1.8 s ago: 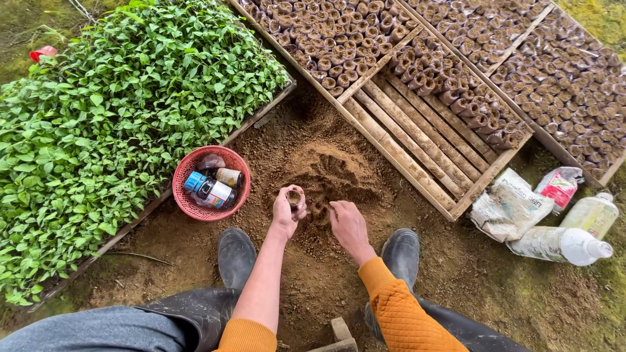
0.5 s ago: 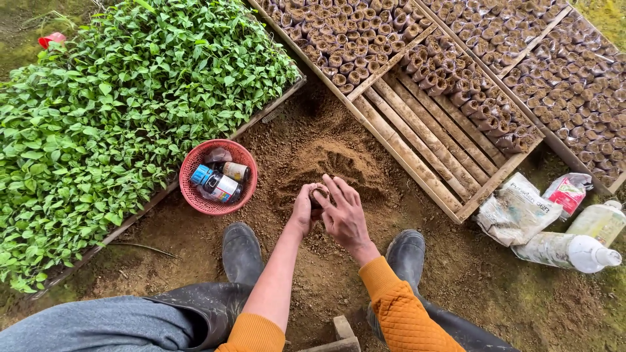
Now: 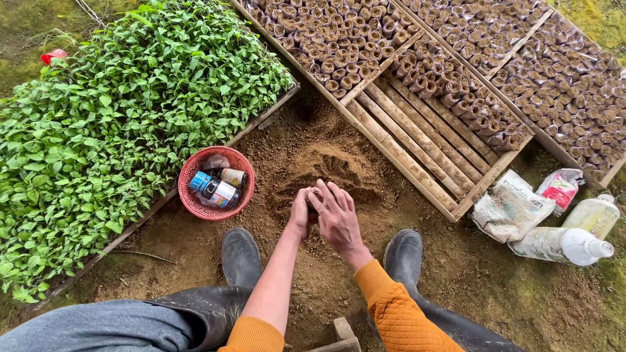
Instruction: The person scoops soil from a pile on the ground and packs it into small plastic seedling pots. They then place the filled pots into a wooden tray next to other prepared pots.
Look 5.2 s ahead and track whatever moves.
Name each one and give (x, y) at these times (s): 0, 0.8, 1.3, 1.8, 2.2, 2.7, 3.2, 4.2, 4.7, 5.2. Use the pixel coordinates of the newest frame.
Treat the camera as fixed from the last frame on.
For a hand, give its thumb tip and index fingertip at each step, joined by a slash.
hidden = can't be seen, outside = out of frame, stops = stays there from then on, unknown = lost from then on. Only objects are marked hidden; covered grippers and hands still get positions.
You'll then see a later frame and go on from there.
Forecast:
small soil-filled plastic seedling pot: (313, 199) (304, 200) (285, 192) (303, 199) (312, 194) (320, 197) (318, 198) (315, 197) (312, 192) (311, 193)
left hand: (311, 187)/(322, 193) (304, 187)/(312, 192) (284, 181)/(291, 185) (301, 188)/(309, 194) (311, 180)/(321, 185) (317, 184)/(328, 190) (317, 186)/(326, 191) (314, 185)/(325, 188) (308, 181)/(321, 185) (306, 183)/(322, 188)
right hand: (326, 210)/(308, 194) (321, 207)/(305, 194) (318, 212)/(318, 198) (313, 191)/(313, 187) (317, 198)/(326, 173) (315, 215)/(312, 196) (316, 212)/(317, 192) (311, 208)/(313, 193) (309, 203)/(312, 187) (307, 205)/(311, 193)

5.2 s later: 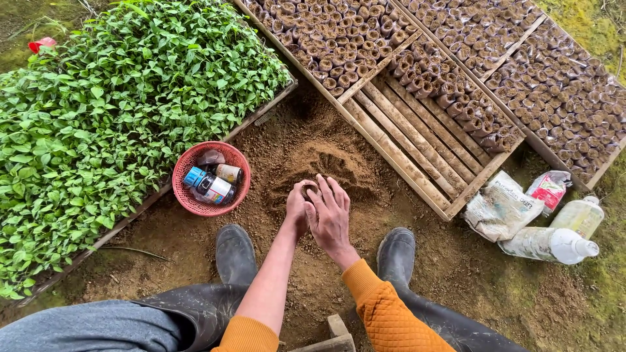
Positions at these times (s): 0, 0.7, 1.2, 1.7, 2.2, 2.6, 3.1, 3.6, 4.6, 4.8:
small soil-filled plastic seedling pot: (308, 193) (315, 205) (314, 200) (310, 203) (309, 202) (283, 198) (293, 197) (312, 192) stops
left hand: (304, 182)/(320, 188) (310, 194)/(323, 198) (310, 189)/(322, 196) (306, 191)/(317, 196) (308, 191)/(319, 196) (280, 185)/(288, 193) (288, 185)/(299, 191) (308, 180)/(322, 185) (310, 181)/(321, 189) (310, 178)/(320, 183)
right hand: (305, 204)/(309, 192) (333, 205)/(330, 186) (321, 211)/(310, 199) (323, 210)/(310, 200) (319, 211)/(311, 201) (318, 212)/(319, 195) (308, 193)/(304, 188) (313, 198)/(313, 186) (350, 180)/(353, 161) (328, 194)/(315, 182)

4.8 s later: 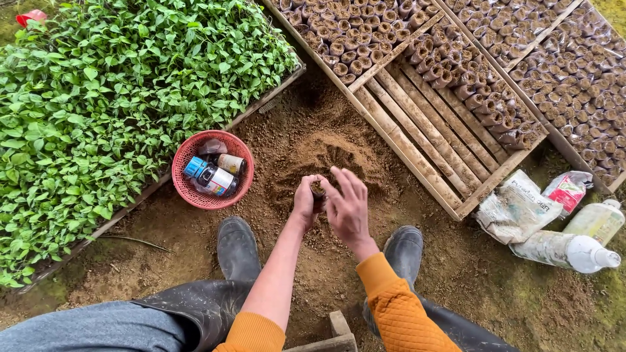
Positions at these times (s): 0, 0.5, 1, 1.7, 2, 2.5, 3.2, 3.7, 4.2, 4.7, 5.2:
small soil-filled plastic seedling pot: (318, 191) (315, 195) (320, 194) (316, 192) (318, 192) (320, 192) (478, 140) (474, 102) (455, 89) (456, 83) (456, 82)
left hand: (316, 175)/(326, 180) (312, 184)/(326, 190) (313, 178)/(326, 186) (313, 176)/(326, 183) (313, 175)/(325, 183) (308, 173)/(323, 183) (349, 212)/(317, 179) (347, 218)/(301, 188) stops
right hand: (335, 194)/(322, 181) (326, 202)/(316, 195) (331, 198)/(316, 188) (337, 201)/(318, 186) (331, 204)/(313, 188) (321, 203)/(317, 172) (467, 153)/(462, 145) (464, 103)/(465, 99) (447, 89)/(455, 87) (446, 85)/(461, 80) (449, 87)/(455, 81)

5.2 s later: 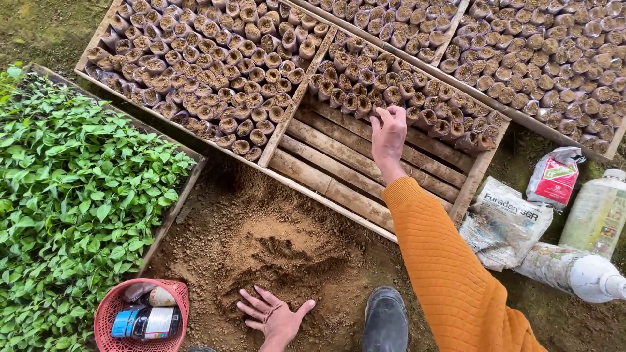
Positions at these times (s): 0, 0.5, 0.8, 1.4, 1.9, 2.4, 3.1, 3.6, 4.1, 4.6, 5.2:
left hand: (316, 300)/(254, 288) (315, 301)/(255, 287) (310, 306)/(253, 289) (256, 313)/(245, 296) (242, 329)/(243, 312) (232, 331)/(225, 317) outside/(231, 333) outside/(235, 332) (268, 345)/(262, 330) (271, 349)/(252, 320) outside/(231, 325)
right hand: (372, 116)/(377, 108) (387, 125)/(393, 110) (376, 231)/(382, 226) (289, 319)/(288, 297) (279, 337)/(282, 310) (274, 333)/(292, 303) (241, 306)/(231, 298) (144, 350)/(142, 349) (143, 349)/(153, 334) outside/(151, 350) (136, 344)/(133, 328)

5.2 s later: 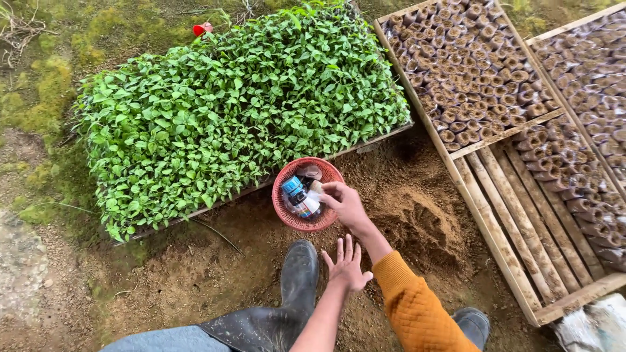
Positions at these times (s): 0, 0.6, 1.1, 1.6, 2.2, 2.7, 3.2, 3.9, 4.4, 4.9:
small clear plastic seedling bag: (315, 195) (413, 241) (435, 257) (435, 256) (434, 249) (430, 258) (438, 247) (444, 248) (427, 248) (397, 223)
left hand: (374, 272)/(357, 243) (421, 241)/(416, 233) (433, 259)/(433, 235) (437, 255)/(436, 255) (426, 242)/(430, 248) (426, 257)/(424, 237) (432, 243)/(421, 231) (447, 246)/(432, 229) (425, 241)/(420, 229) (405, 224)/(376, 198)
right hand: (320, 199)/(319, 188) (415, 246)/(417, 236) (437, 261)/(438, 256) (452, 252)/(441, 253) (445, 254)/(438, 255) (437, 267)/(438, 248) (449, 248)/(447, 246) (445, 250)/(449, 239) (417, 254)/(418, 251) (374, 270)/(371, 263)

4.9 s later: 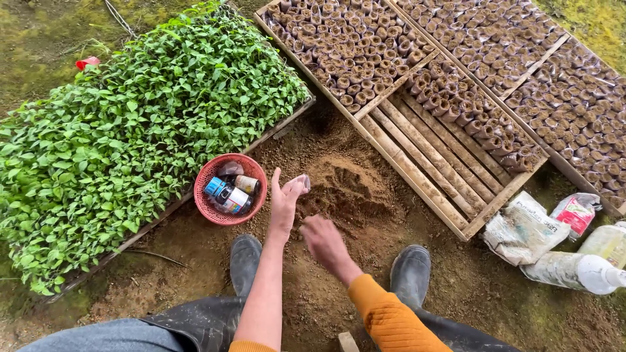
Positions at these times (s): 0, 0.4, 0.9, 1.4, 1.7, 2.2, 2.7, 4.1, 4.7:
small clear plastic seedling bag: (301, 184) (306, 197) (319, 203) (330, 207) (316, 213) (321, 211) (325, 210) (324, 214) (317, 213)
left hand: (303, 181)/(281, 168) (320, 206)/(303, 174) (327, 235)/(328, 228) (336, 229)/(336, 223) (325, 234)/(324, 229) (328, 239)/(323, 233) (332, 232)/(332, 224) (330, 234)/(324, 223) (325, 234)/(322, 229)
right hand: (308, 236)/(304, 231) (315, 236)/(309, 220) (341, 217)/(336, 212) (352, 215)/(355, 202) (336, 232)/(333, 217) (321, 208)/(311, 189) (327, 208)/(324, 198) (337, 218)/(323, 211) (339, 209)/(335, 202)

